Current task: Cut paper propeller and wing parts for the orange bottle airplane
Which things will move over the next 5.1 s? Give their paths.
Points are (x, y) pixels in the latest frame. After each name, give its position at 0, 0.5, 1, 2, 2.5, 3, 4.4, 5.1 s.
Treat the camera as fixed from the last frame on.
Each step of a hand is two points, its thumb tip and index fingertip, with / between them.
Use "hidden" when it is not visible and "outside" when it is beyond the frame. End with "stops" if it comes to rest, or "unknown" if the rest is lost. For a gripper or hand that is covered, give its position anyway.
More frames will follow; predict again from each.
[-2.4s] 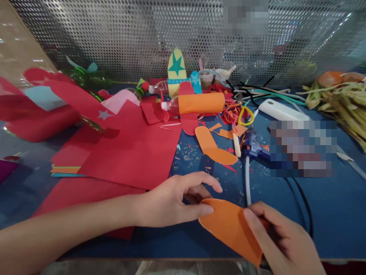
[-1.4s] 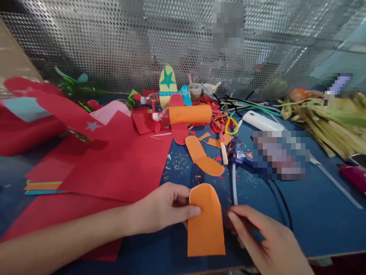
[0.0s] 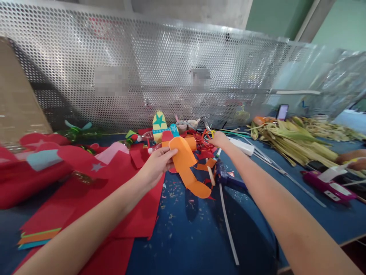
folded orange paper piece with rounded end: (183, 154) (183, 154) (183, 155) (175, 145) (169, 141) (172, 143) stops
scissors with red and yellow handles: (209, 133) (206, 129) (210, 125) (215, 161) (194, 174) (192, 175) stops
left hand: (179, 150)/(183, 150) (180, 151)/(182, 152) (180, 153)/(182, 154) (175, 142)/(176, 137) (168, 137)/(166, 136) (171, 140)/(171, 137) (178, 147)/(176, 140) (178, 148)/(176, 139)
right hand: (206, 140)/(207, 137) (202, 133)/(204, 131) (205, 125)/(205, 125) (203, 166)/(200, 180) (201, 177)/(189, 183) (201, 180)/(191, 183) (198, 184)/(189, 178) (199, 184)/(190, 181)

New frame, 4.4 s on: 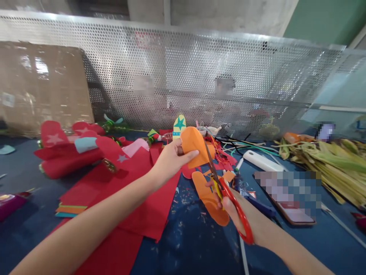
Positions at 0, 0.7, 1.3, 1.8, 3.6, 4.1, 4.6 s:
folded orange paper piece with rounded end: (195, 147) (195, 148) (195, 148) (194, 148) (203, 159) stops
left hand: (200, 152)/(198, 144) (200, 153)/(199, 144) (200, 153)/(198, 144) (200, 153)/(198, 144) (205, 157)/(202, 168) (206, 158)/(201, 170) (207, 158)/(205, 169)
right hand: (218, 196)/(206, 187) (219, 197)/(206, 191) (221, 196)/(213, 199) (218, 196)/(216, 201) (218, 200)/(210, 193) (218, 200)/(209, 193) (221, 199)/(213, 200)

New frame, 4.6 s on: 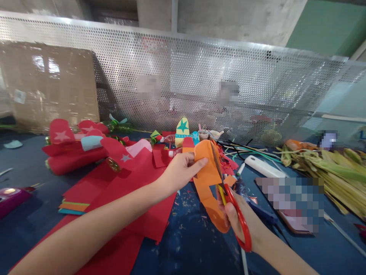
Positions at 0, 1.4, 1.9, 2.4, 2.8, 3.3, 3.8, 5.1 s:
folded orange paper piece with rounded end: (208, 162) (210, 170) (203, 166) (193, 162) (193, 164) (193, 164) (193, 164) (190, 153)
left hand: (212, 161)/(208, 171) (216, 168)/(214, 175) (209, 161)/(210, 167) (202, 157)/(202, 162) (202, 160)/(200, 166) (203, 162)/(201, 167) (203, 163)/(201, 167) (190, 154)/(189, 145)
right hand: (225, 201)/(215, 203) (223, 197)/(214, 200) (224, 194)/(223, 201) (222, 197)/(222, 201) (223, 198)/(219, 195) (223, 199)/(221, 200) (223, 200)/(218, 197) (226, 198)/(221, 201)

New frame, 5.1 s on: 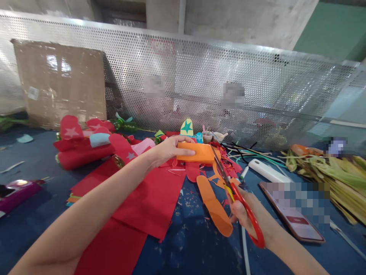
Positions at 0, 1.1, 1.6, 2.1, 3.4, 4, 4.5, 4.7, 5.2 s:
folded orange paper piece with rounded end: (196, 153) (200, 149) (209, 147) (193, 147) (197, 145) (198, 144) (200, 146) (202, 149) (203, 152)
left hand: (196, 154)/(195, 145) (197, 144)/(194, 138) (211, 148)/(215, 159) (212, 152)/(208, 152) (211, 158)/(212, 158) (206, 151)/(210, 151) (207, 155)/(209, 157) (208, 157)/(212, 158) (209, 160)/(213, 159)
right hand: (232, 199)/(225, 203) (234, 195)/(225, 200) (241, 200)/(227, 206) (229, 218)/(217, 204) (235, 214)/(220, 205) (228, 213)/(224, 209) (231, 213)/(217, 201) (230, 211)/(216, 200) (229, 212)/(221, 207)

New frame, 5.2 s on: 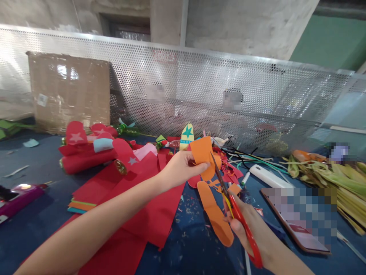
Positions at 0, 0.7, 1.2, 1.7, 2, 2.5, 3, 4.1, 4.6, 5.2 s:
folded orange paper piece with rounded end: (204, 157) (203, 157) (204, 157) (210, 163) (210, 165) (211, 166) (211, 168) (215, 175) (214, 175) (213, 179)
left hand: (209, 166)/(214, 165) (211, 159)/(214, 162) (208, 155)/(209, 162) (212, 165)/(211, 172) (213, 166)/(217, 172) (214, 167)/(213, 176) (216, 169)/(214, 177) (219, 175)/(214, 185) (218, 177)/(214, 184) (219, 176)/(219, 181)
right hand: (230, 219)/(222, 213) (235, 220)/(229, 216) (231, 217)/(226, 216) (233, 220)/(223, 214) (235, 222)/(223, 215) (235, 219)/(224, 213) (233, 219)/(224, 215) (232, 213)/(228, 215) (230, 215)/(226, 218) (232, 199)/(227, 207)

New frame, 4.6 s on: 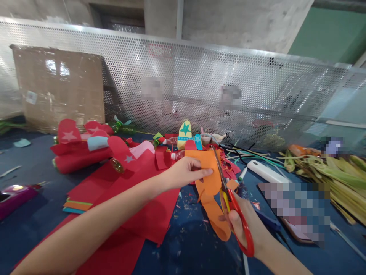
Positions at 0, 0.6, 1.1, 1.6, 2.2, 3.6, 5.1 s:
folded orange paper piece with rounded end: (211, 171) (210, 175) (188, 145) (231, 143) (227, 149) (216, 194) (200, 199)
scissors with red and yellow handles: (229, 196) (231, 192) (235, 189) (254, 180) (253, 186) (233, 203) (233, 203)
left hand: (215, 173)/(211, 181) (216, 172)/(216, 177) (189, 144)/(192, 145) (231, 143)/(234, 149) (232, 154)/(230, 152) (216, 188)/(213, 195) (200, 209)/(201, 207)
right hand: (227, 210)/(223, 213) (229, 195)/(224, 202) (237, 192)/(245, 196) (251, 181)/(263, 189) (249, 181)/(259, 188) (221, 185)/(217, 184) (211, 222)/(206, 223)

